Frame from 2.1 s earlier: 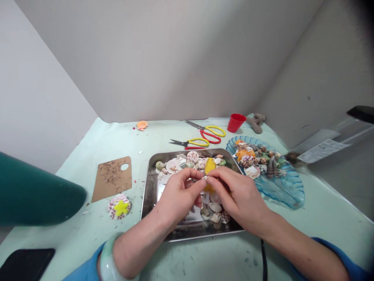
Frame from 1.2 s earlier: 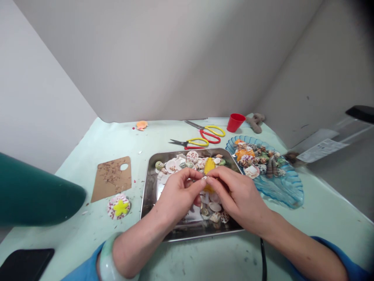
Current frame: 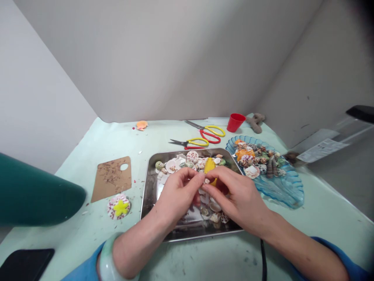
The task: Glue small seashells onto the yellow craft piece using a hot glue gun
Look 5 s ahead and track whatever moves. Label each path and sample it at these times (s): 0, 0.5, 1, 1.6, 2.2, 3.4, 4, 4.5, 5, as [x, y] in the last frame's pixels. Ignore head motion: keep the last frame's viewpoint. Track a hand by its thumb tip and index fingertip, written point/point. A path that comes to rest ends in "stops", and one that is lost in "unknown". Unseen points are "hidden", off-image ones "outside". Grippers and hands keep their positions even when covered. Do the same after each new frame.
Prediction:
left hand: [207, 173]/[202, 184] [206, 174]/[201, 183] [208, 175]/[203, 184] [208, 174]/[203, 184] [207, 174]/[203, 183] [208, 177]/[202, 185] [212, 178]/[204, 184] [215, 183]/[204, 184] [215, 181]/[204, 183]

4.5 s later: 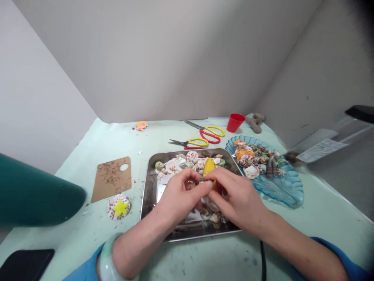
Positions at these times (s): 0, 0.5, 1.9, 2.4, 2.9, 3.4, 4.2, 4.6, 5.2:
left hand: [214, 183]/[203, 185] [214, 182]/[203, 183] [209, 180]/[202, 180] [210, 183]/[203, 181] [211, 180]/[205, 179] [209, 176]/[199, 177] [208, 178]/[202, 179] [211, 179]/[205, 178] [209, 176]/[204, 179]

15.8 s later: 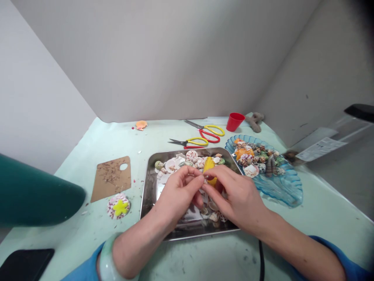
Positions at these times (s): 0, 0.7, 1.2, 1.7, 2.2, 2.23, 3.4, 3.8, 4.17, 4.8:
left hand: [206, 176]/[203, 180] [206, 176]/[203, 180] [205, 178]/[202, 180] [205, 176]/[202, 179] [205, 177]/[200, 179] [205, 177]/[200, 180] [206, 177]/[202, 182] [206, 176]/[202, 183] [212, 183]/[202, 182] [213, 183]/[201, 182]

